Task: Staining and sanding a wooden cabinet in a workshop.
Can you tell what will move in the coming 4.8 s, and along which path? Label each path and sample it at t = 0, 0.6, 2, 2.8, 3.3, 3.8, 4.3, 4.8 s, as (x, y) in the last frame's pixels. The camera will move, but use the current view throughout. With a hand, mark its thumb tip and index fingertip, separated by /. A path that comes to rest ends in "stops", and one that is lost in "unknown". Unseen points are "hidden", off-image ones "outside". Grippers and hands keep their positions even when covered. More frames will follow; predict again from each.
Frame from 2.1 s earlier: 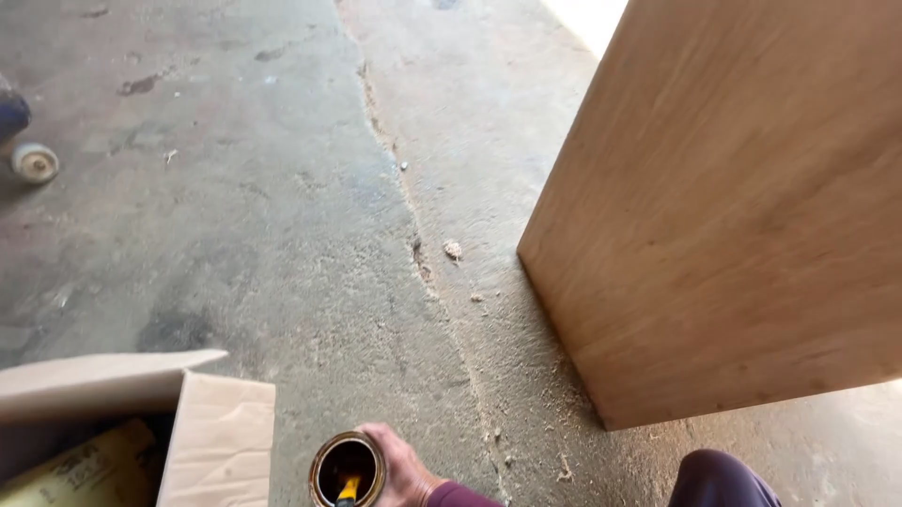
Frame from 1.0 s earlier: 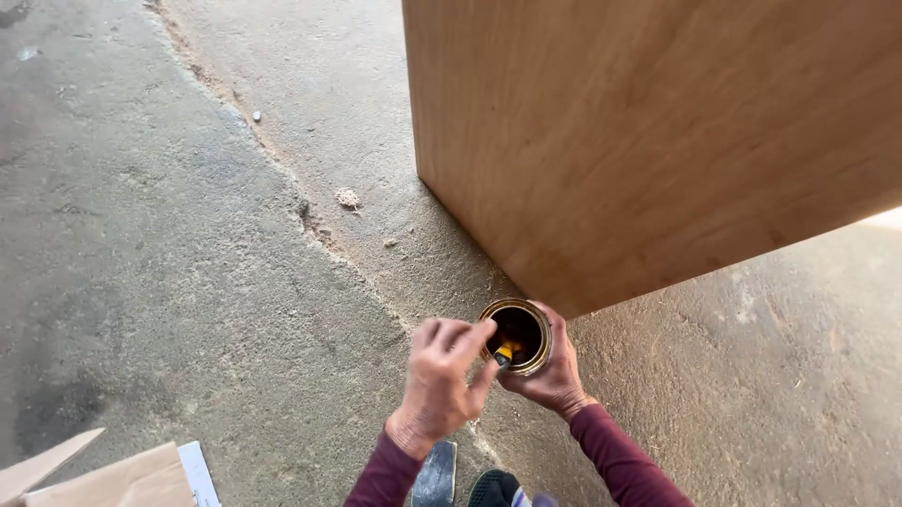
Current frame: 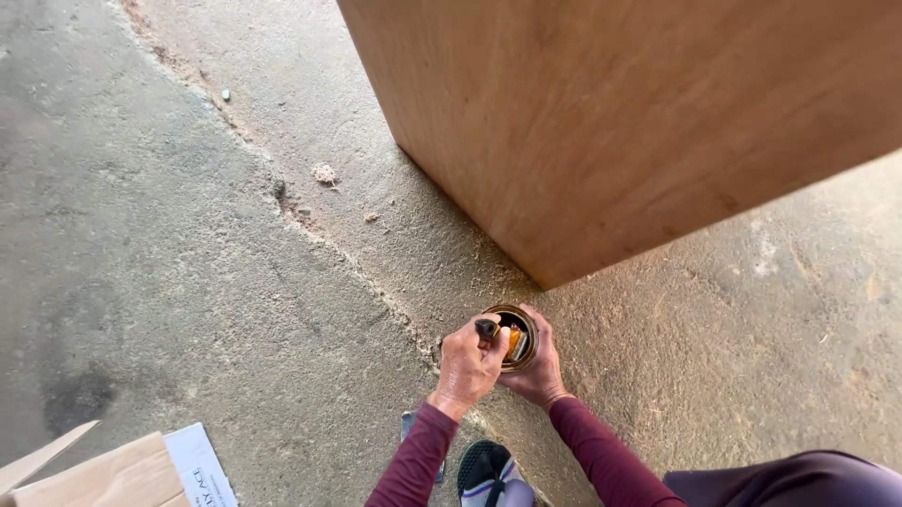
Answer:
open can of wood stain: (510, 338) (513, 343) (518, 346) (562, 376) (566, 372) (537, 333) (579, 346) (604, 380)
paintbrush with yellow and black handle: (503, 338) (508, 340) (475, 350) (406, 342) (282, 330) (250, 357) (263, 341) (358, 227)
left hand: (504, 330)/(498, 330) (522, 334)/(514, 333) (484, 340)/(478, 350) (382, 353)/(391, 354) (228, 355)/(255, 350) (188, 373)/(231, 368) (204, 355)/(233, 353) (283, 269)/(305, 247)
right hand: (484, 373)/(528, 307) (486, 375)/(529, 312) (496, 377)/(535, 314) (533, 403)/(580, 348) (550, 396)/(604, 357) (527, 363)/(588, 321) (556, 360)/(614, 328) (630, 329)/(707, 309)

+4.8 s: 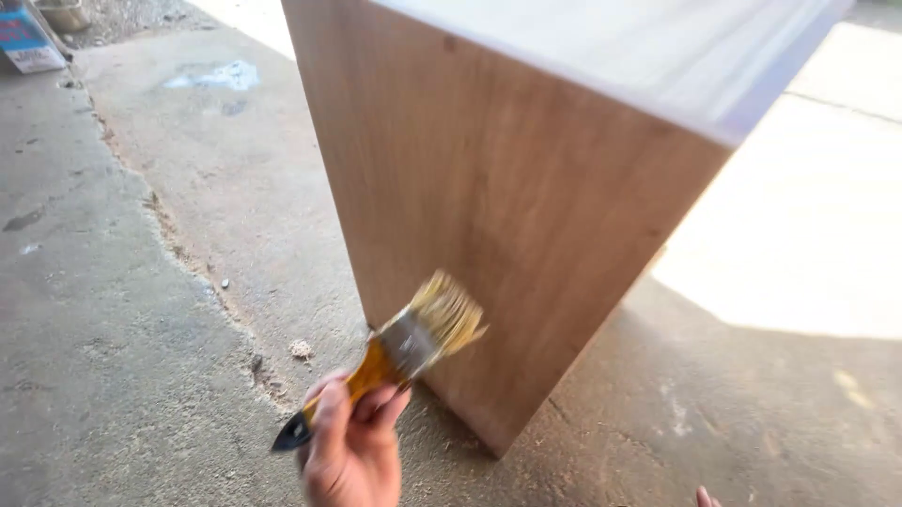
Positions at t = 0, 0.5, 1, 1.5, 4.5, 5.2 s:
open can of wood stain: outside outside outside outside outside (618, 506)
paintbrush with yellow and black handle: (383, 361) (505, 423) (691, 288) (503, 450) (484, 403) (557, 356)
left hand: (321, 393)/(342, 374) (486, 428)/(485, 419) (652, 320)/(640, 317) (494, 436)/(494, 438) (471, 419)/(472, 415) (548, 359)/(543, 361)
right hand: (637, 485)/(705, 456) outside/(858, 477) outside/(776, 478) outside/(759, 479) outside outside/(631, 463)

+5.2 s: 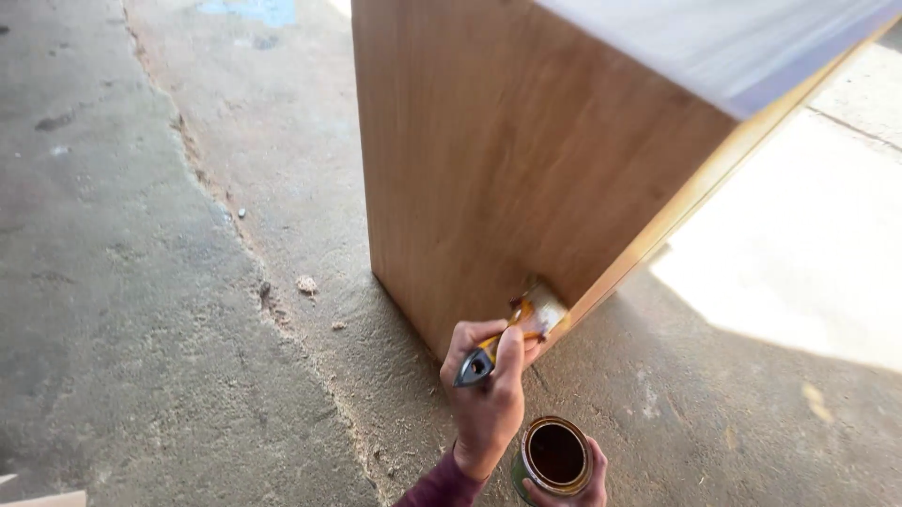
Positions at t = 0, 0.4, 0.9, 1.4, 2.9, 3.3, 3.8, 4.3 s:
open can of wood stain: (552, 458) (553, 436) (536, 422) (538, 392) (509, 398) (505, 399) (500, 401) (518, 394)
paintbrush with yellow and black handle: (516, 328) (600, 195) (630, 214) (543, 319) (527, 394) (502, 378) (487, 360) (484, 392)
left hand: (507, 329)/(505, 331) (561, 235)/(556, 229) (612, 209)/(601, 219) (509, 280)/(486, 266) (534, 375)/(513, 374) (509, 351)/(500, 358) (486, 333)/(479, 342) (476, 364)/(463, 380)
right hand: (529, 479)/(586, 436) (533, 471)/(586, 411) (522, 471)/(574, 396) (529, 454)/(581, 352) (490, 442)/(542, 361) (488, 441)/(542, 365) (487, 441)/(541, 369) (495, 436)/(558, 369)

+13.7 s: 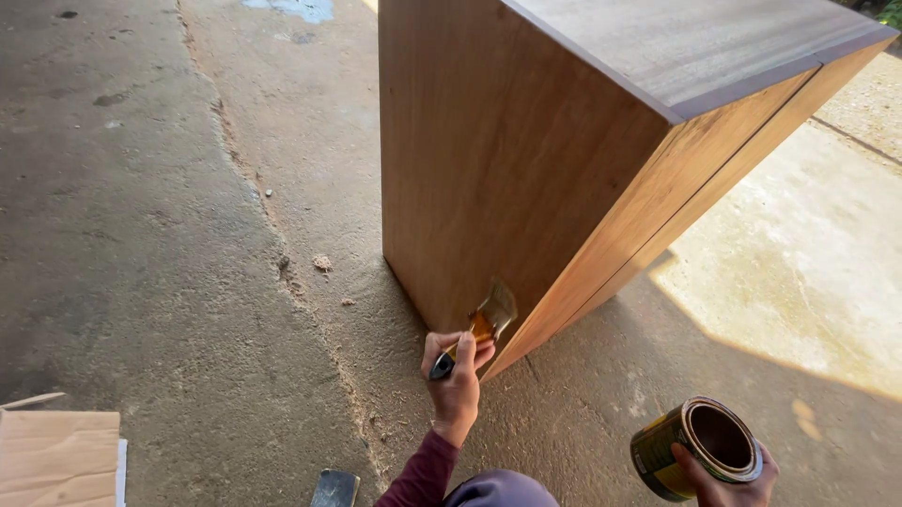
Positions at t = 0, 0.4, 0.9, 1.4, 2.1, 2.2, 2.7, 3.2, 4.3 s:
open can of wood stain: hidden (679, 445) (671, 453) (584, 448) (563, 448) (563, 448) (563, 446) (563, 441) (566, 438)
paintbrush with yellow and black handle: (476, 331) (543, 233) (469, 374) (472, 366) (553, 437) (552, 438) (552, 438) (565, 428) (509, 423)
left hand: (472, 330)/(471, 334) (535, 248)/(523, 255) (464, 380)/(461, 386) (464, 368)/(453, 365) (562, 447)/(555, 425) (561, 447)/(554, 426) (563, 447)/(555, 427) (567, 416)/(553, 418) (504, 403)/(492, 411)

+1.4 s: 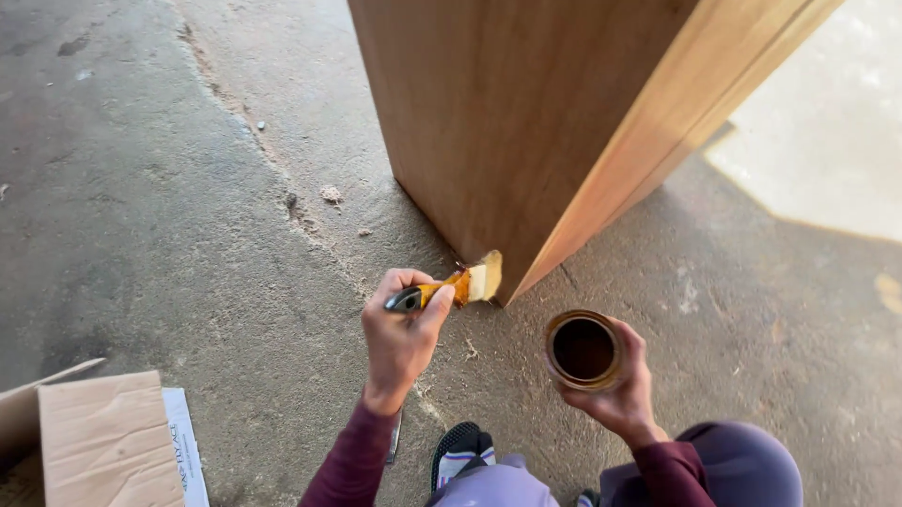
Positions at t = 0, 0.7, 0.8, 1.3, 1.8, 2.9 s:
open can of wood stain: (584, 351) (561, 354) (561, 353) (561, 352) (561, 346) (564, 343)
paintbrush with yellow and black handle: (451, 287) (548, 347) (548, 347) (547, 347) (558, 339) (500, 338)
left hand: (442, 290)/(430, 289) (558, 355)/(550, 335) (557, 355)/(550, 335) (559, 355)/(550, 337) (560, 327)/(546, 330) (493, 319)/(480, 329)
right hand: (563, 380)/(620, 321) (541, 387)/(583, 315) (542, 387)/(582, 315) (539, 386)/(580, 314) (541, 378)/(586, 312) (542, 376)/(588, 313)

